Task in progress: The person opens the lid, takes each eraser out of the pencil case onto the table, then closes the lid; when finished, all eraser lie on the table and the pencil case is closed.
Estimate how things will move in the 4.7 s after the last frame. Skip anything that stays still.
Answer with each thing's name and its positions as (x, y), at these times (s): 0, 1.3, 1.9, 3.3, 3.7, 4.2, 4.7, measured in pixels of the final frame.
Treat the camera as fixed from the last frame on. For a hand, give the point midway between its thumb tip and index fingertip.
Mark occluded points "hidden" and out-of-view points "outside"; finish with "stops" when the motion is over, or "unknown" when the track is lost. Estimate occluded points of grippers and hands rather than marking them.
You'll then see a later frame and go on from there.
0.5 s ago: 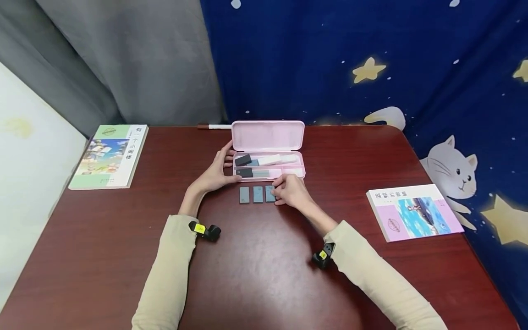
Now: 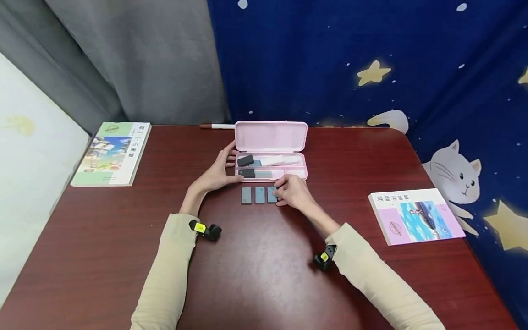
right hand: (269, 191) (272, 189) (278, 172) (262, 158) (263, 158) (264, 157) (269, 154)

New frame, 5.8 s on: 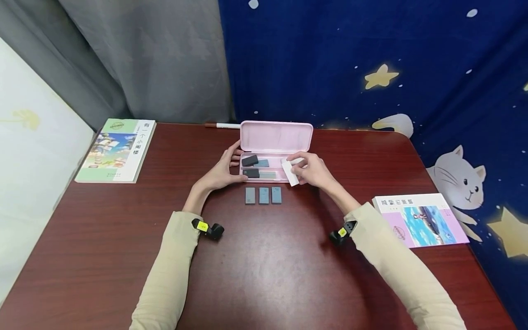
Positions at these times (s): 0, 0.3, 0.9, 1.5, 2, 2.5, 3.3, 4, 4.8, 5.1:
long white eraser: (290, 172) (293, 180) (289, 198) stops
right hand: (285, 165) (288, 171) (286, 190) (285, 191) (284, 192) (284, 191) (288, 187) (261, 172) stops

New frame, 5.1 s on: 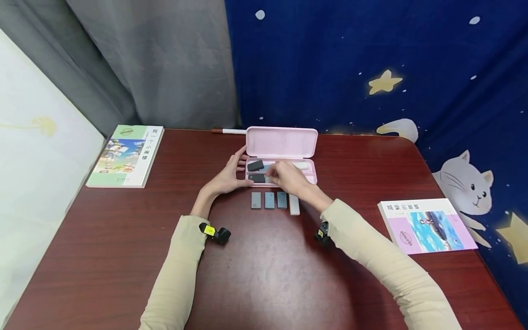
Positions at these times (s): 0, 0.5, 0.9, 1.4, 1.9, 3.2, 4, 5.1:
grey-green eraser: (270, 180) (270, 179) (270, 179) (275, 176) (277, 173) (307, 199) stops
right hand: (264, 178) (264, 178) (264, 177) (269, 172) (270, 167) (303, 194) stops

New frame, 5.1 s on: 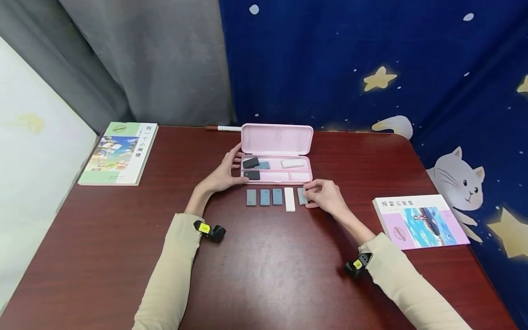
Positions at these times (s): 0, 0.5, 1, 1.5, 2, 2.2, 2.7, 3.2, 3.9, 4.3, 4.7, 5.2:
long white eraser: (293, 163) (293, 163) (293, 163) (293, 163) (288, 162) (288, 163) (288, 163) (289, 163) (294, 157) (285, 176) (272, 202) (259, 220)
right hand: (298, 192) (303, 191) (298, 171) (288, 159) (285, 161) (285, 162) (287, 163) (288, 162) (293, 151) (283, 170) (269, 196) (255, 214)

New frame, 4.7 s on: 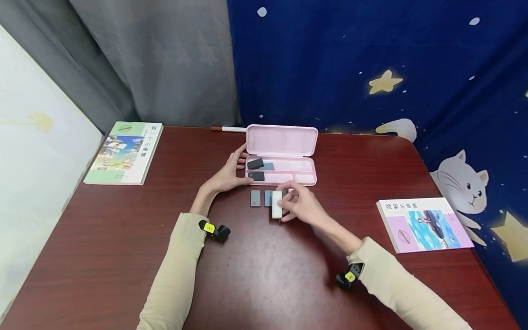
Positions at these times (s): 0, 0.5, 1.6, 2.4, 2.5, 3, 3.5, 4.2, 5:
long white eraser: (277, 204) (264, 222) (259, 228) stops
right hand: (273, 197) (259, 215) (254, 222) (256, 210) (258, 199) (253, 171) (249, 175) stops

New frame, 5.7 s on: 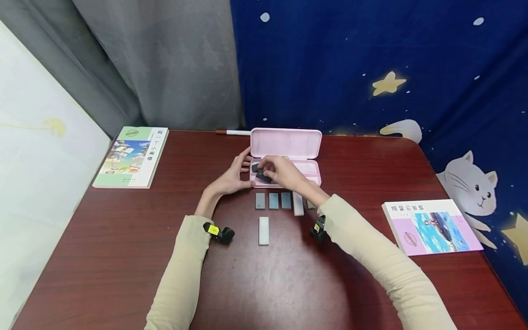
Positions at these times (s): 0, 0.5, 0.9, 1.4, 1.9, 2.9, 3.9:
black eraser: (263, 176) (272, 175) (279, 187) (281, 211) (280, 227) stops
right hand: (256, 170) (267, 170) (276, 182) (278, 207) (278, 225) (277, 224) (281, 202)

